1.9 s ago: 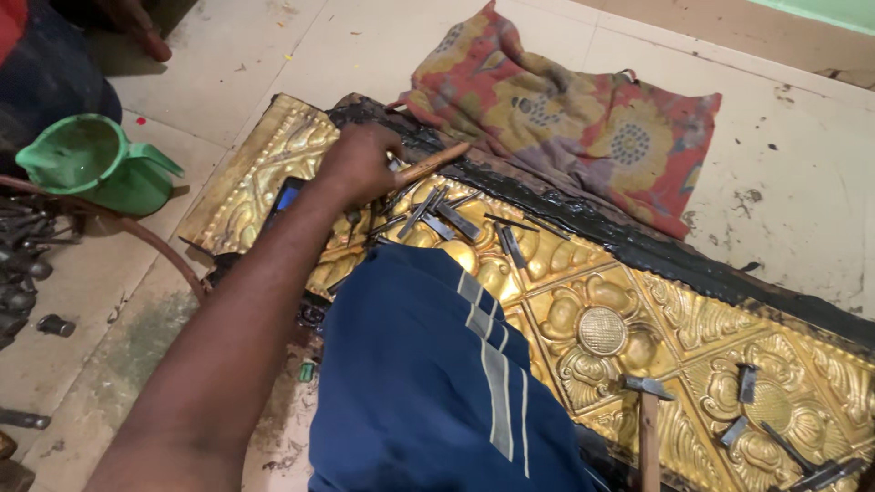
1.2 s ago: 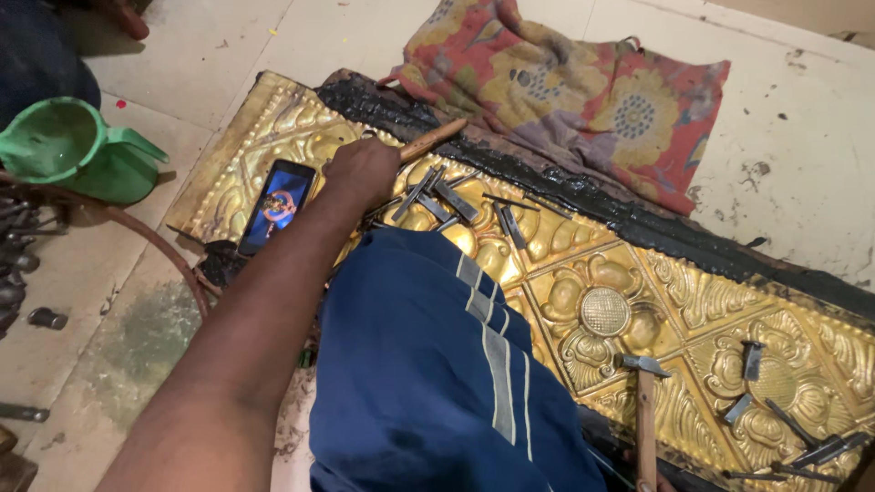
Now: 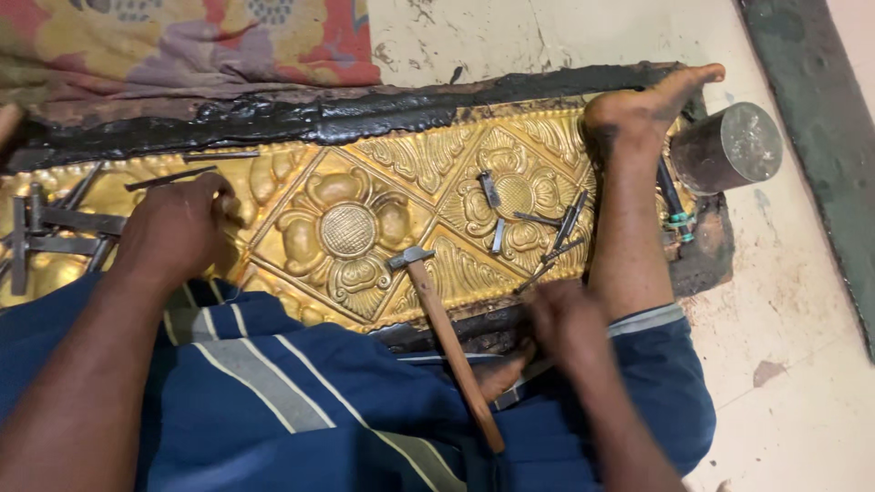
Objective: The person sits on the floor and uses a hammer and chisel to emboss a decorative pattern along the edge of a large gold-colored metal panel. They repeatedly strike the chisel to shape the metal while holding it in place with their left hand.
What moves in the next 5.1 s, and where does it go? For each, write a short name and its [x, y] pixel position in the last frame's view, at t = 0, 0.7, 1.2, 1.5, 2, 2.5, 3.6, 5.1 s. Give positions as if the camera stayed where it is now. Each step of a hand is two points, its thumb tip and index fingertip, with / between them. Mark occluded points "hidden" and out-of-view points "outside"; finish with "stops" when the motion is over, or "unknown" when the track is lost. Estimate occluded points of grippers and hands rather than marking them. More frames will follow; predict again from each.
small cross-peen hammer with light wooden handle: [444, 332] [444, 332] [421, 332] [423, 325] [390, 219] [412, 176] [405, 186] [351, 151]
round steel punch: hidden hidden [226, 148] [241, 137] [270, 137] [276, 140] [284, 154] [251, 147]
left hand: [226, 211]/[227, 198] [366, 295]/[364, 259] [260, 164]/[252, 153] [266, 146]/[263, 138] [270, 152]/[277, 148] [270, 152]/[278, 151] [276, 167]/[282, 158] [268, 149]/[267, 154]
right hand: [526, 297]/[529, 286] [469, 284]/[473, 272] [427, 358]/[444, 316] [426, 363]/[424, 348] [395, 293]/[411, 245] [403, 261]/[422, 209] [405, 275]/[423, 228] [414, 247]/[412, 186]

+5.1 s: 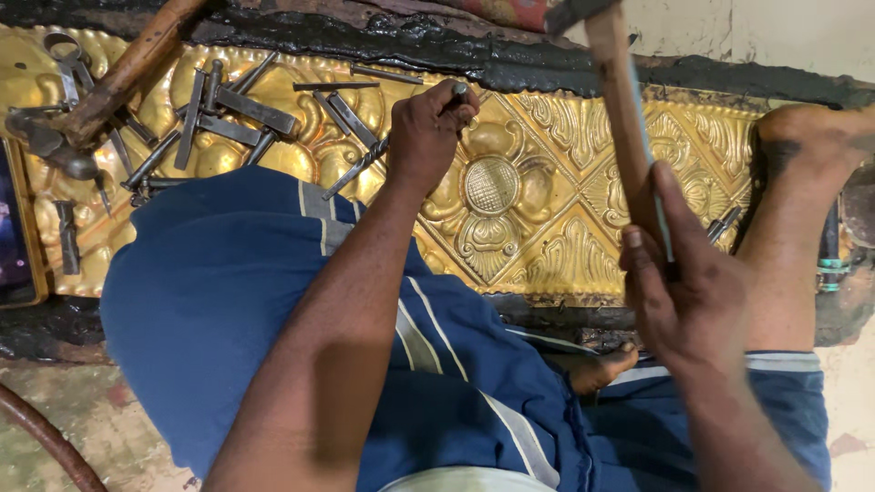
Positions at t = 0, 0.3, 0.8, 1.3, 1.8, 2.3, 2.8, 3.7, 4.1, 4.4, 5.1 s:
small cross-peen hammer with light wooden handle: [629, 130] [693, 144] [560, 145] [651, 111] [584, 155] [566, 165] [642, 139] [619, 159] [575, 193] [563, 199] [645, 246]
round steel punch: [458, 96] [458, 97] [463, 103] [475, 97] [485, 102] [482, 104] [478, 102] [481, 103] [484, 113] [486, 120] [460, 69]
left hand: [474, 102]/[470, 106] [472, 106]/[469, 105] [472, 103]/[476, 105] [469, 112]/[479, 112] [474, 105]/[489, 100] [482, 106]/[486, 101] [473, 112]/[479, 103] [475, 118]/[480, 106] [480, 119]/[481, 107] [485, 117]/[486, 106] [486, 74]/[482, 73]
right hand: [644, 242]/[674, 180] [621, 218]/[613, 166] [611, 237]/[612, 170] [618, 221]/[638, 152] [604, 243]/[624, 191] [598, 249]/[617, 186] [607, 248]/[630, 198] [599, 261]/[626, 214] [589, 257]/[606, 216] [586, 259]/[614, 217] [612, 316]/[632, 278]

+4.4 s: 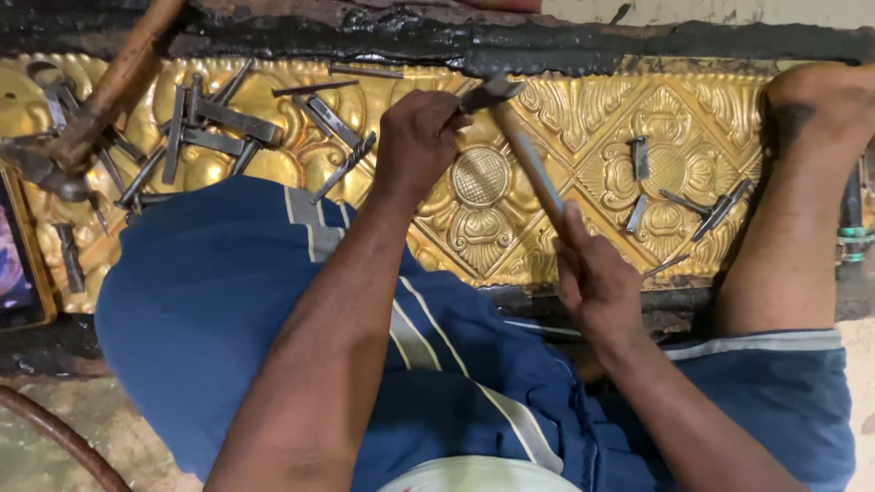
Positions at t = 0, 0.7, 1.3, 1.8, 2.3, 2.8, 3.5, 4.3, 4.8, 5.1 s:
small cross-peen hammer with light wooden handle: [541, 184] [634, 227] [628, 201] [807, 218] [573, 180] [669, 157] [747, 212] [676, 189] [859, 183] [661, 135]
round steel punch: [461, 109] [430, 59] [508, 95] [507, 104] [504, 108] [518, 113] [518, 114] [506, 90] [506, 93] [501, 104]
left hand: [460, 105]/[459, 94] [457, 62]/[453, 61] [506, 105]/[511, 97] [504, 112]/[507, 91] [505, 118]/[507, 105] [499, 117]/[516, 106] [495, 125]/[514, 112] [520, 104]/[504, 100] [515, 108]/[504, 104] [508, 108]/[498, 102]
right hand: [571, 244]/[593, 200] [602, 301]/[622, 261] [623, 277]/[648, 232] [698, 252]/[750, 212] [631, 257]/[662, 196] [629, 276]/[635, 217] [643, 283]/[665, 245] [666, 274]/[696, 227] [752, 234]/[779, 188] [678, 218]/[689, 144]

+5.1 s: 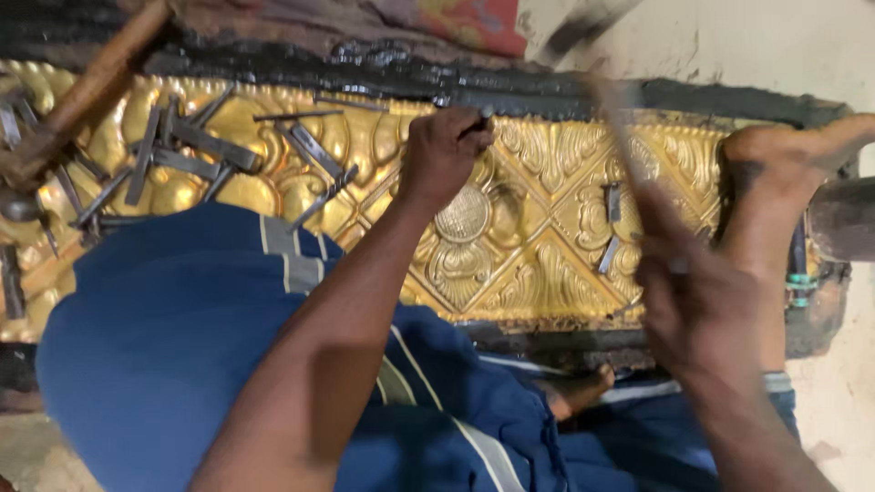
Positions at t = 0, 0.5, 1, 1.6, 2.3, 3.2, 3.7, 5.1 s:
small cross-peen hammer with light wooden handle: [638, 171] [716, 144] [808, 142] [744, 173] [688, 200] [587, 221] [603, 220] [605, 224]
round steel punch: [483, 126] [486, 118] [490, 112] [496, 115] [506, 123] [489, 112] [488, 126] [487, 136]
left hand: [489, 130]/[480, 124] [487, 120]/[486, 115] [498, 120]/[489, 121] [500, 127]/[495, 121] [485, 131]/[494, 132] [473, 125]/[493, 113] [480, 134]/[493, 129] [475, 150]/[486, 145]
right hand: [652, 250]/[665, 182] [684, 253]/[723, 195] [730, 264]/[772, 210] [687, 267]/[694, 240] [630, 279]/[660, 242] [576, 296]/[608, 265] [601, 283]/[634, 238] [576, 282]/[598, 242]

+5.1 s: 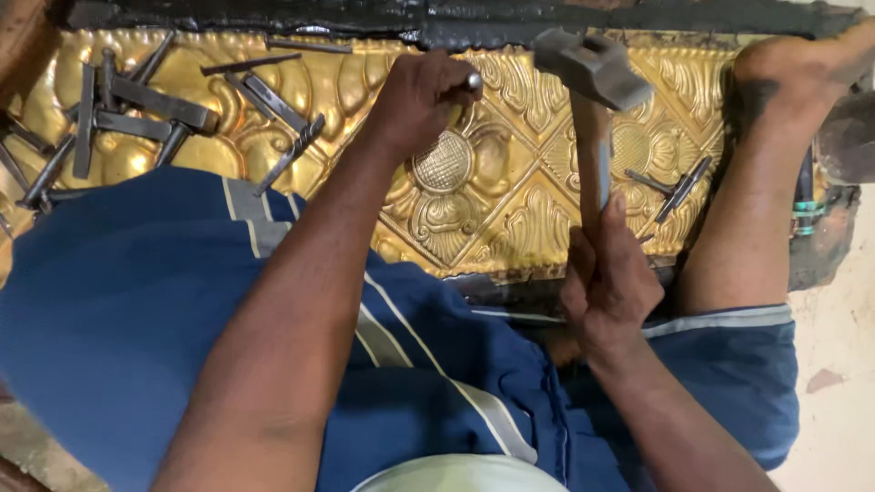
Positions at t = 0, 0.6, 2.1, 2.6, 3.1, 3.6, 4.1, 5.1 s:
small cross-peen hammer with light wooden handle: [595, 171] [563, 207] [508, 260] [537, 232] [575, 191] [556, 133] [629, 80] [650, 118]
round steel punch: [470, 83] [439, 5] [338, 112] stops
twisted drill-bit chisel: [290, 154] [290, 154] [318, 14] [343, 14] [403, 35] [416, 37] [431, 34] [444, 49]
left hand: [456, 99]/[468, 93] [449, 39]/[434, 31] [346, 11]/outside [386, 12]/[358, 3] [429, 55]/[396, 27] [422, 61]/[418, 4] [435, 71]/[431, 23] [427, 58]/[428, 59]
right hand: [566, 237]/[585, 191] [554, 258]/[574, 214] [517, 298]/[509, 264] [532, 290]/[542, 242] [568, 254]/[584, 200] [568, 183]/[568, 103] [604, 157]/[628, 89] [586, 214]/[622, 169]

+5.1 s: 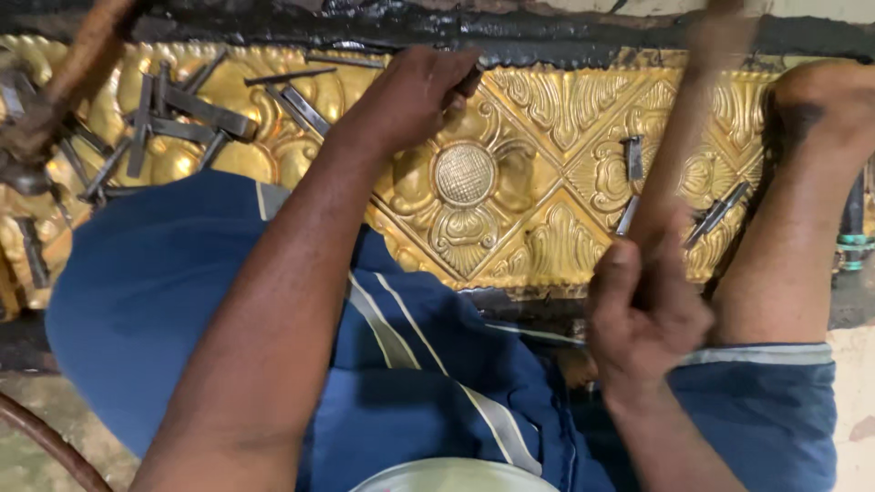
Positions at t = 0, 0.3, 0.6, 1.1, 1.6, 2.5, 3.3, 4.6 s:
small cross-peen hammer with light wooden handle: [677, 150] [634, 161] [607, 164] [628, 144] [590, 138] [575, 158] [611, 231] [662, 75]
twisted drill-bit chisel: [472, 77] [475, 77] [476, 76] [461, 72] [451, 71] [386, 43] [470, 68] [507, 81]
left hand: [456, 84]/[457, 85] [456, 84]/[456, 88] [457, 109]/[455, 89] [470, 101]/[474, 52] [466, 95]/[461, 58] [419, 43]/[402, 46] [489, 85]/[475, 74] [503, 103]/[506, 56]
right hand: [608, 244]/[647, 200] [595, 247]/[630, 202] [592, 246]/[630, 202] [595, 233]/[626, 189] [598, 228]/[627, 177] [586, 228]/[613, 176] [599, 299]/[617, 255] [648, 225]/[676, 137]

